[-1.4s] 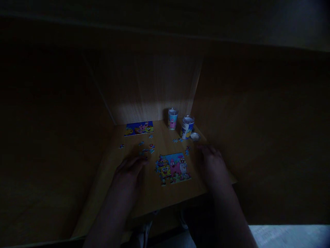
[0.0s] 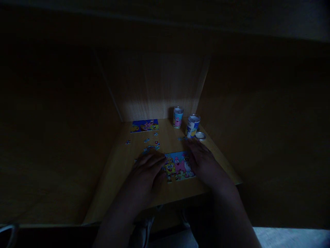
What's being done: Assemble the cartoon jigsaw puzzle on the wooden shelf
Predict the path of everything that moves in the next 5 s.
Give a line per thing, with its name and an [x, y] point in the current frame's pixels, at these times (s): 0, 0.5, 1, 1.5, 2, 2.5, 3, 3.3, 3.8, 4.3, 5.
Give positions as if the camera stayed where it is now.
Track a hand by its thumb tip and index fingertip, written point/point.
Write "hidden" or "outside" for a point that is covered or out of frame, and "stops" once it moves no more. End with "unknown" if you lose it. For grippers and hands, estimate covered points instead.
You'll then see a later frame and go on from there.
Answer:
left hand: [163, 173]/[170, 161] [164, 175]/[170, 162] [163, 173]/[169, 161] [163, 174]/[170, 162] [160, 168]/[167, 160] [162, 172]/[168, 161] [161, 171]/[169, 164] [158, 171]/[169, 164] [161, 170]/[169, 159] [160, 169]/[170, 156] [170, 177]/[174, 168]

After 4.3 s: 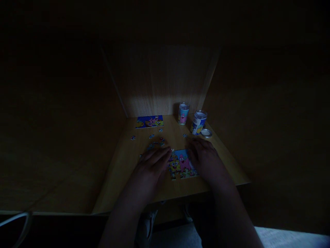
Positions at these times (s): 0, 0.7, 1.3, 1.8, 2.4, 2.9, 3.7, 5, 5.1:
left hand: [165, 164]/[175, 152] [175, 173]/[179, 164] [175, 173]/[181, 163] [175, 174]/[182, 165] [176, 176]/[182, 163] [176, 177]/[181, 161] [175, 176]/[180, 161] [175, 172]/[180, 161] [175, 172]/[178, 161]
right hand: [190, 150]/[188, 141] [190, 149]/[188, 142] [190, 150]/[189, 141] [190, 150]/[188, 141] [190, 149]/[188, 142] [190, 149]/[189, 140] [191, 149]/[189, 140] [184, 160]/[175, 159] [184, 159]/[175, 160]

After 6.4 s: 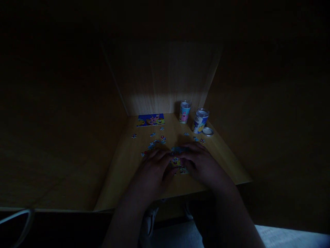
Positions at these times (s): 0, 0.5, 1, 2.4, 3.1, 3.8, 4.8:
right hand: [183, 159]/[175, 157] [186, 155]/[179, 151] [193, 148]/[191, 141] [200, 147]/[202, 148] [198, 147]/[200, 148] stops

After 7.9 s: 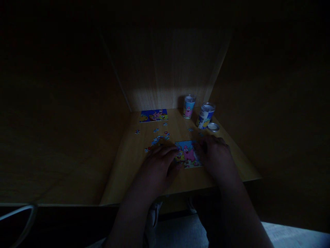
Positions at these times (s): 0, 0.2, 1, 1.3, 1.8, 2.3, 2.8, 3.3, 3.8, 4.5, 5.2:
right hand: [198, 143]/[200, 146] [198, 144]/[199, 146] [197, 144]/[199, 146] [197, 144]/[199, 147] [197, 144]/[199, 147] [197, 144]/[199, 146] [197, 144]/[199, 146] [198, 145]/[199, 146] [197, 144]/[199, 146] [197, 144]/[199, 146] [203, 148]/[198, 150]

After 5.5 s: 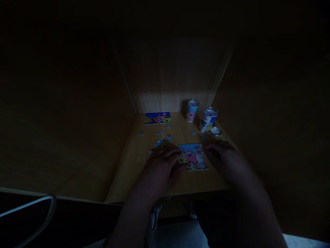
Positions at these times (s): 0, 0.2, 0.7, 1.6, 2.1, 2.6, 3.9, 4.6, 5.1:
right hand: [208, 151]/[204, 151] [209, 148]/[208, 149] [209, 145]/[214, 150] stops

